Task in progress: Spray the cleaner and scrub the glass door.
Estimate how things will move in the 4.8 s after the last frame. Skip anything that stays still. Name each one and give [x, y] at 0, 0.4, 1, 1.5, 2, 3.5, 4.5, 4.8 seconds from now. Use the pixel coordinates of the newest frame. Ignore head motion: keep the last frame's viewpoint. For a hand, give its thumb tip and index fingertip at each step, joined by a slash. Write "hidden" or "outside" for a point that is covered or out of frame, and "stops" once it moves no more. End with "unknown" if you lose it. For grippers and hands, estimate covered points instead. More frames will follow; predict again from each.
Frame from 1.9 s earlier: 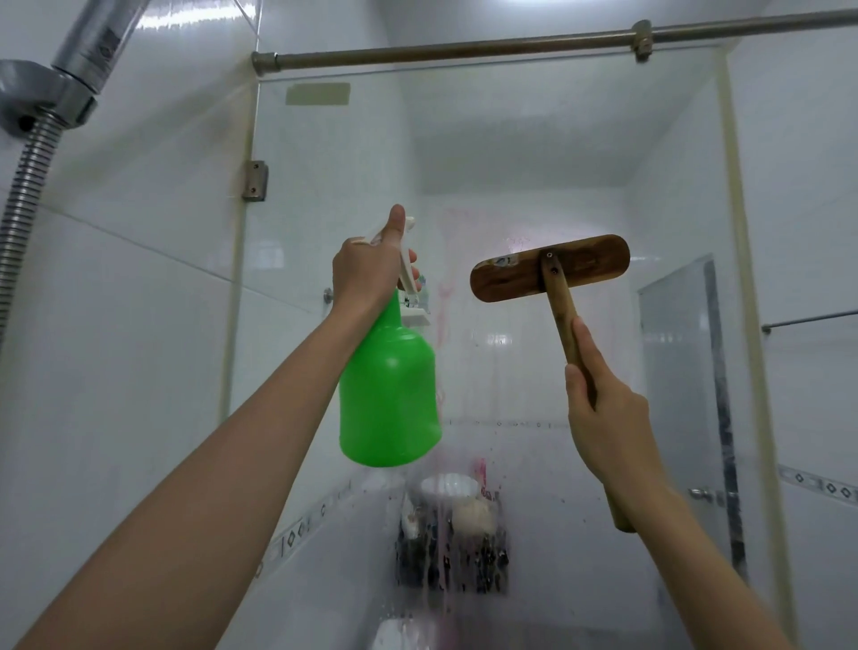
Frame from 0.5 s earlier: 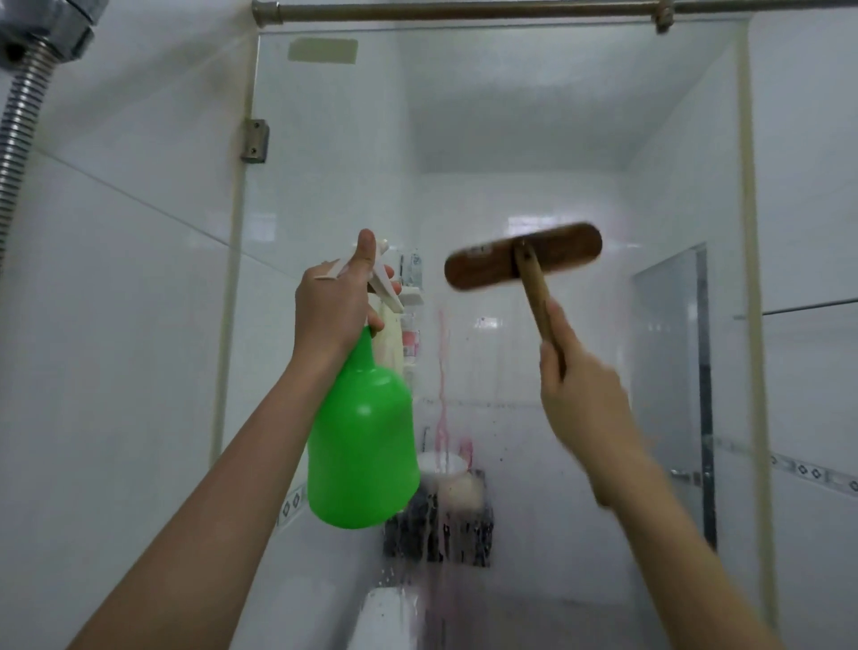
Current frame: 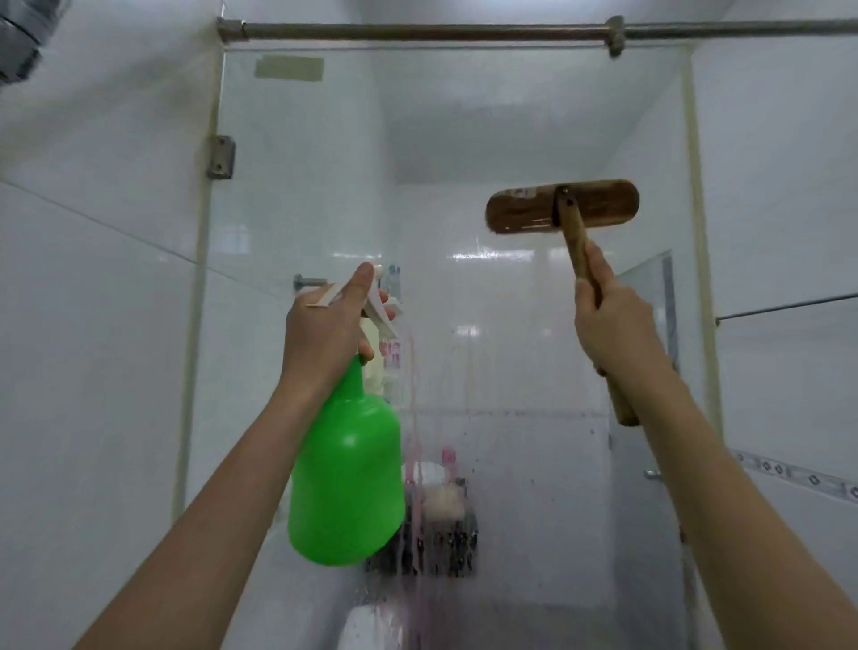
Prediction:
green spray bottle: [346, 445] [352, 456] [311, 531] [281, 608] outside outside outside outside
wooden scrub brush: [574, 235] [584, 230] [538, 365] [477, 419] [411, 402] [387, 451] [598, 517] [657, 591]
left hand: [362, 260]/[388, 293] [369, 272]/[392, 298] [317, 322]/[343, 339] [284, 390]/[318, 423] [196, 417]/[238, 439] [191, 520]/[228, 537] [400, 507]/[429, 523] [427, 506]/[455, 520]
right hand: [583, 277]/[592, 234] [593, 268]/[601, 228] [541, 444]/[555, 385] [476, 500]/[495, 436] [415, 479]/[427, 417] [401, 547]/[412, 485] [607, 610]/[614, 546] outside/[681, 635]

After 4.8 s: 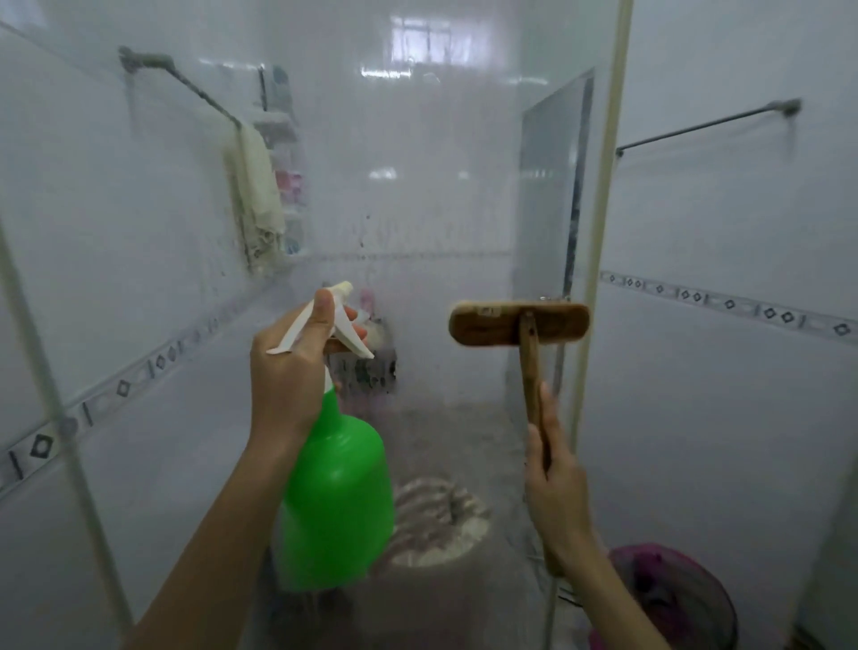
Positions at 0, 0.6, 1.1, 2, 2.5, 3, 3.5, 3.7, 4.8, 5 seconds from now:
green spray bottle: [335, 465] [296, 508] [252, 550] outside outside outside outside outside outside outside
wooden scrub brush: [530, 348] [454, 195] [364, 197] [336, 427] [305, 454] [298, 430] [354, 367] [417, 424] [431, 453] [416, 544]
left hand: [320, 293]/[351, 304] [276, 336]/[306, 343] [215, 380]/[256, 388] [174, 492]/[212, 482] [63, 527]/[115, 516] [39, 532]/[95, 517] [150, 514]/[191, 502] [199, 506]/[245, 495] [293, 585]/[321, 590] [285, 601]/[310, 610]
right hand: [527, 422]/[542, 375] [457, 280]/[474, 228] [387, 288]/[397, 230] [384, 498]/[376, 451] [346, 529]/[338, 476] [327, 508]/[331, 468] [378, 457]/[381, 407] [444, 510]/[446, 459] [446, 507]/[455, 466] [430, 593]/[436, 554]

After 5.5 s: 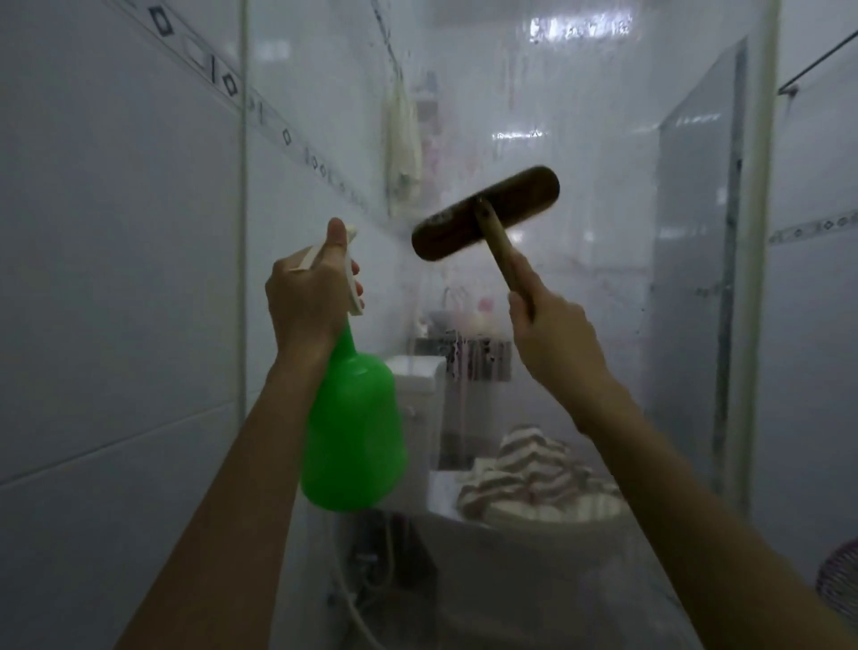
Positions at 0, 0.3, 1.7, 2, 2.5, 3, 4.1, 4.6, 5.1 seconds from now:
green spray bottle: [353, 402] [304, 393] [339, 507] [386, 521] [433, 535] [449, 545] outside outside outside
wooden scrub brush: [495, 235] [490, 239] [543, 258] [607, 409] [700, 313] [619, 228] [703, 554] outside [607, 561]
left hand: [336, 217]/[362, 258] [292, 202]/[317, 229] [331, 310]/[363, 336] [381, 322]/[413, 351] [431, 332]/[462, 362] [448, 350]/[470, 364] [456, 501]/[489, 518] [504, 616]/[539, 642] [482, 592]/[499, 589]
right hand: [511, 292]/[515, 244] [508, 299]/[512, 248] [552, 321]/[561, 274] [615, 486]/[628, 428] [701, 374]/[716, 327] [635, 281]/[646, 233] [705, 649]/[721, 594] outside outside/[644, 595]

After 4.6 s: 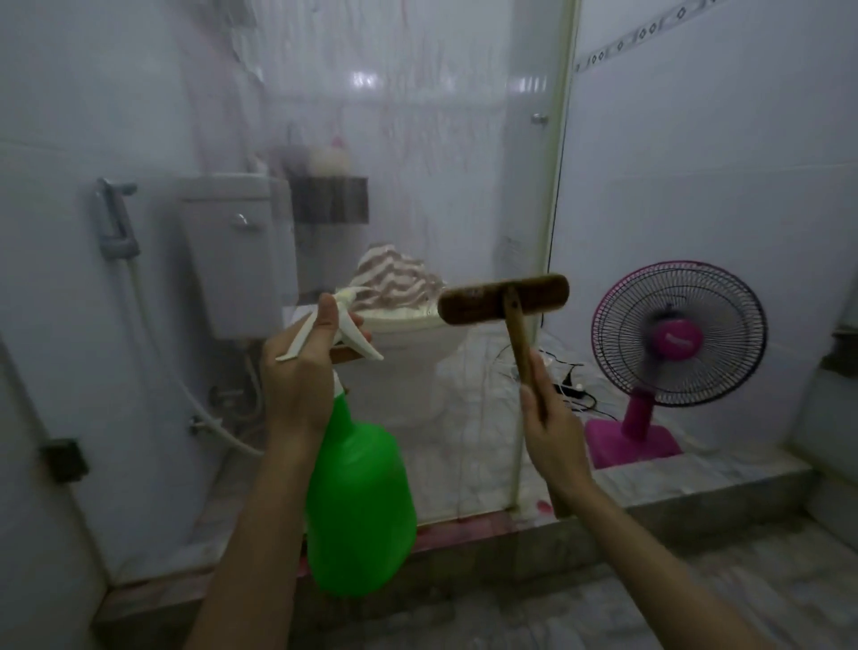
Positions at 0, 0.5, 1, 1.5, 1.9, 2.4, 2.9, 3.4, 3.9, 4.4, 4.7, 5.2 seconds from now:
green spray bottle: [355, 473] [339, 454] [143, 476] [37, 537] outside outside outside outside outside outside outside outside
wooden scrub brush: [516, 324] [432, 256] [226, 162] [162, 185] [128, 195] [207, 369] [245, 506] [228, 539] [252, 427] [380, 382] [418, 463] [482, 422]
left hand: [324, 296]/[360, 308] [298, 276]/[324, 286] [17, 262]/[80, 279] outside outside outside outside/[30, 575] [7, 639]/[58, 620] [73, 605]/[105, 591] [182, 569]/[214, 560] [235, 556]/[266, 550] [279, 565]/[305, 564]
right hand: [520, 386]/[530, 343] [460, 329]/[462, 276] [283, 232]/[266, 176] [231, 267]/[219, 213] [190, 284]/[185, 226] [240, 453]/[239, 408] [282, 582]/[272, 529] [282, 599]/[252, 554] [283, 503]/[286, 459] [377, 464]/[393, 427] [417, 535]/[425, 494] [476, 491]/[491, 460]

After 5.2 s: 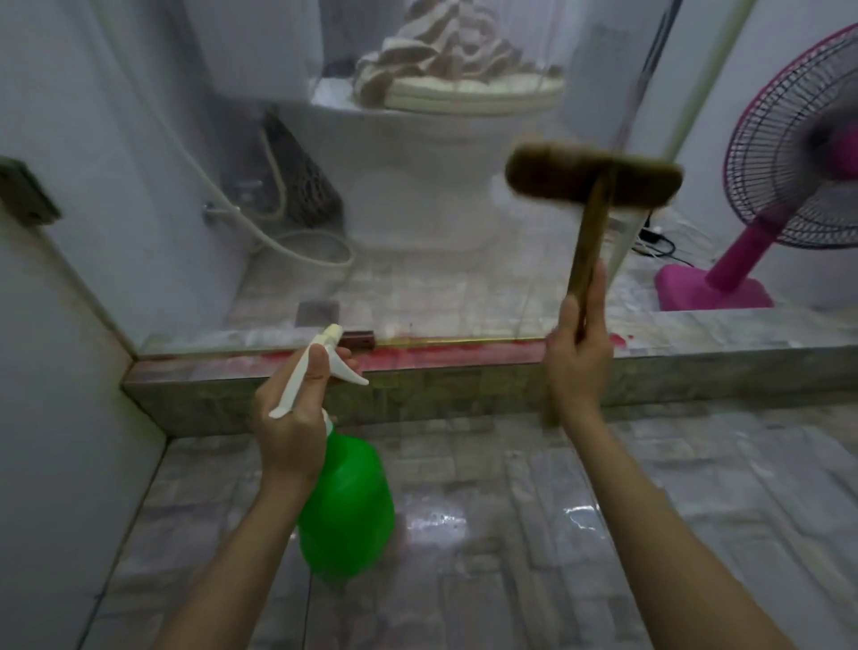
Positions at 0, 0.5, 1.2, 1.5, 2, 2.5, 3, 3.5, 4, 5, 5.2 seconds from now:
green spray bottle: [343, 477] [343, 507] [360, 524] [324, 529] [324, 530] [274, 557] [154, 592] [50, 620] [87, 608] [296, 483] [284, 452]
wooden scrub brush: [597, 205] [538, 281] [516, 371] [440, 370] [527, 365] [496, 372] [386, 375] [334, 375] [332, 380] [464, 366] [450, 346]
left hand: [312, 345]/[348, 345] [336, 366]/[379, 382] [386, 376]/[400, 417] [328, 385]/[354, 393] [314, 380]/[349, 388] [254, 399]/[293, 410] [115, 429]/[157, 434] outside/[53, 446] [41, 436]/[94, 434] [285, 346]/[320, 347] [275, 321]/[303, 316]
right hand: [567, 299]/[597, 261] [523, 369]/[544, 331] [522, 427]/[530, 385] [450, 424]/[455, 381] [536, 402]/[538, 361] [485, 412]/[494, 372] [384, 423]/[391, 378] [316, 432]/[337, 390] [336, 431]/[347, 387] [461, 428]/[473, 388] [450, 404]/[460, 364]

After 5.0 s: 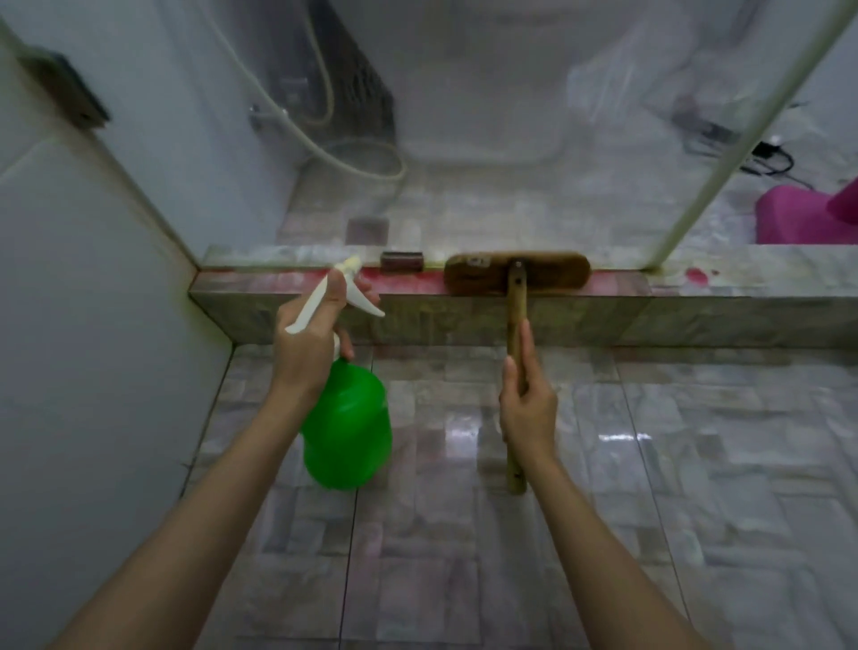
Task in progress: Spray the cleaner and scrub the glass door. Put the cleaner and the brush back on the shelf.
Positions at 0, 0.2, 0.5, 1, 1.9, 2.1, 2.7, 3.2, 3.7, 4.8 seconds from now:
green spray bottle: [345, 399] [333, 372] [236, 259] hidden hidden hidden hidden hidden hidden hidden
wooden scrub brush: [517, 296] [504, 274] [575, 103] hidden hidden hidden hidden hidden hidden hidden
left hand: [332, 267]/[367, 270] [321, 240]/[350, 236] outside/[249, 90] unknown
right hand: [508, 360]/[525, 320] [499, 336]/[513, 294] [589, 179]/[594, 127] unknown

